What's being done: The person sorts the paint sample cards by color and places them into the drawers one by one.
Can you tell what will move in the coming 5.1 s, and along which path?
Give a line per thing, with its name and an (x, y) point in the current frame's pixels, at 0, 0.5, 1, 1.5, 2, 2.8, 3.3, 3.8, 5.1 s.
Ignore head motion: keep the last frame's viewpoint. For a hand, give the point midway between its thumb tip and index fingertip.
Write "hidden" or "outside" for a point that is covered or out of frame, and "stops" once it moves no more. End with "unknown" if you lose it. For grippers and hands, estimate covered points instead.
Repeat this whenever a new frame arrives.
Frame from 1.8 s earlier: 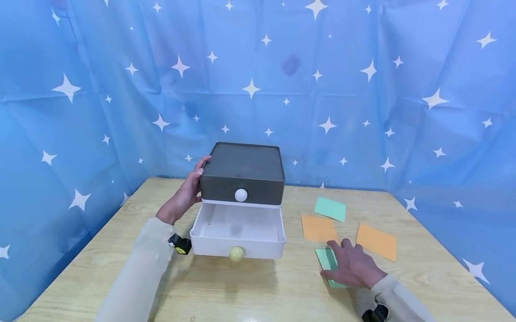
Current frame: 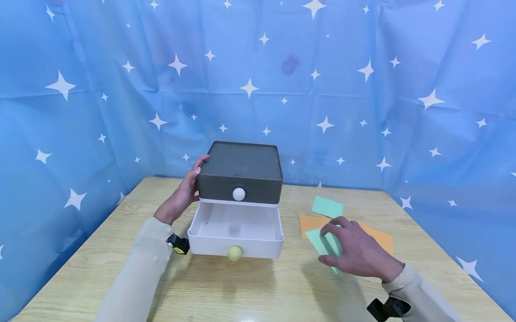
mint green paint sample card: (325, 246) (319, 235) (293, 233) (271, 231) (252, 230) (249, 228) (242, 226) stops
right hand: (326, 251) (318, 240) (293, 243) (273, 242) (255, 240) (251, 236) (255, 229) (293, 208) (335, 210)

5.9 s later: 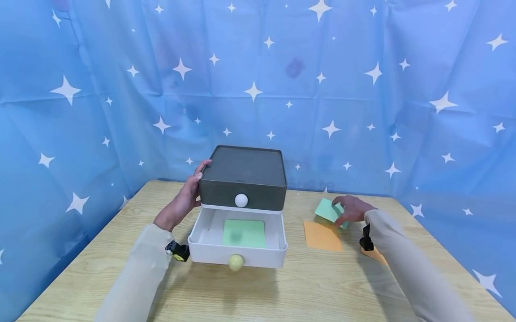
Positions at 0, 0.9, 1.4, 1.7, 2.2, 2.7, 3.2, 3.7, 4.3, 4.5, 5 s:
mint green paint sample card: (330, 212) (327, 227) (327, 228) (328, 229) (326, 230) (302, 240) (267, 237) (257, 232) (258, 235) (257, 236) (251, 223)
right hand: (339, 216) (336, 233) (337, 235) (338, 235) (336, 237) (317, 247) (281, 247) (272, 242) (272, 245) (272, 245) (271, 237)

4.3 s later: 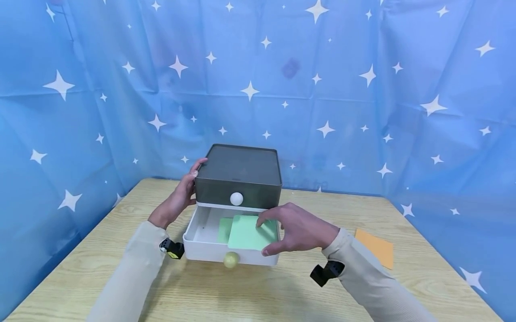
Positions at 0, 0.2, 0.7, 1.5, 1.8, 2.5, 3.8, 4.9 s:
mint green paint sample card: (252, 233) (252, 233) (246, 221) (246, 221) (246, 221) (246, 221) hidden hidden
white drawer with green knob: (232, 241) (232, 241) (232, 241) (232, 241) (232, 241) (233, 237) (236, 218) (236, 217)
right hand: (267, 243) (266, 243) (265, 235) (254, 273) (237, 283) (235, 258) (239, 227) (234, 239)

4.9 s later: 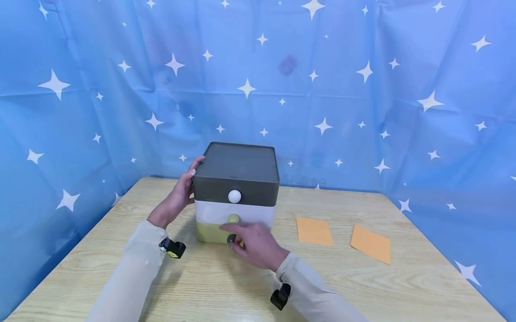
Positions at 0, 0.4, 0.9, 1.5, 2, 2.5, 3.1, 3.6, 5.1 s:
orange paint sample card: (314, 231) (314, 231) (314, 231) (314, 231) (314, 231) (314, 231) (314, 231) (314, 231) (304, 228)
olive green drawer with dark knob: (226, 233) (227, 233) (227, 234) (231, 243) (231, 251) (232, 256) stops
right hand: (232, 236) (234, 243) (236, 243) (235, 259) (236, 276) (238, 285) (260, 266) (315, 225) (310, 226)

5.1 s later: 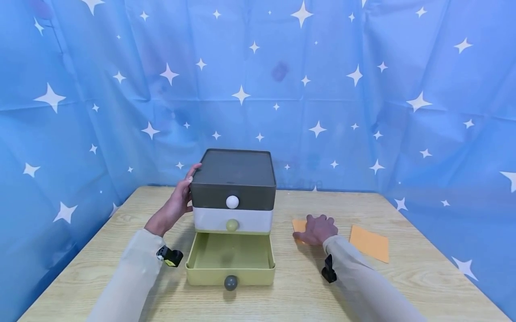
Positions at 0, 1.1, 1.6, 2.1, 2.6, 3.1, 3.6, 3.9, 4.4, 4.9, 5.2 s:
orange paint sample card: (302, 230) (298, 235) (296, 239) (282, 255) (268, 260) (244, 263) (236, 258) (237, 259) (242, 246) stops
right hand: (309, 229) (305, 237) (301, 241) (288, 255) (272, 263) (248, 266) (241, 262) (240, 263) (242, 253) (258, 249) (287, 244)

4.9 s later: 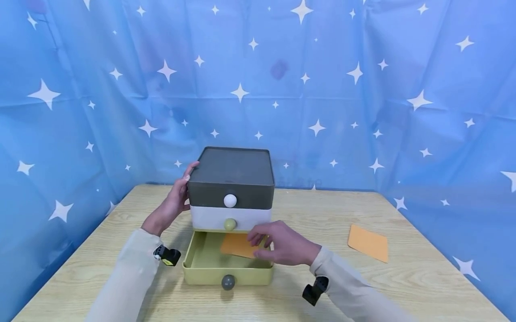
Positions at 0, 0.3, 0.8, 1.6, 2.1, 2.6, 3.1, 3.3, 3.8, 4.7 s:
orange paint sample card: (368, 243) (368, 243) (368, 243) (365, 242) (364, 243) (363, 244) (358, 244) (351, 244) (337, 242) (315, 249)
right hand: (256, 248) (286, 243) (333, 237) (374, 245) (375, 245) (373, 245) (367, 250) (361, 250) (345, 247) (321, 252)

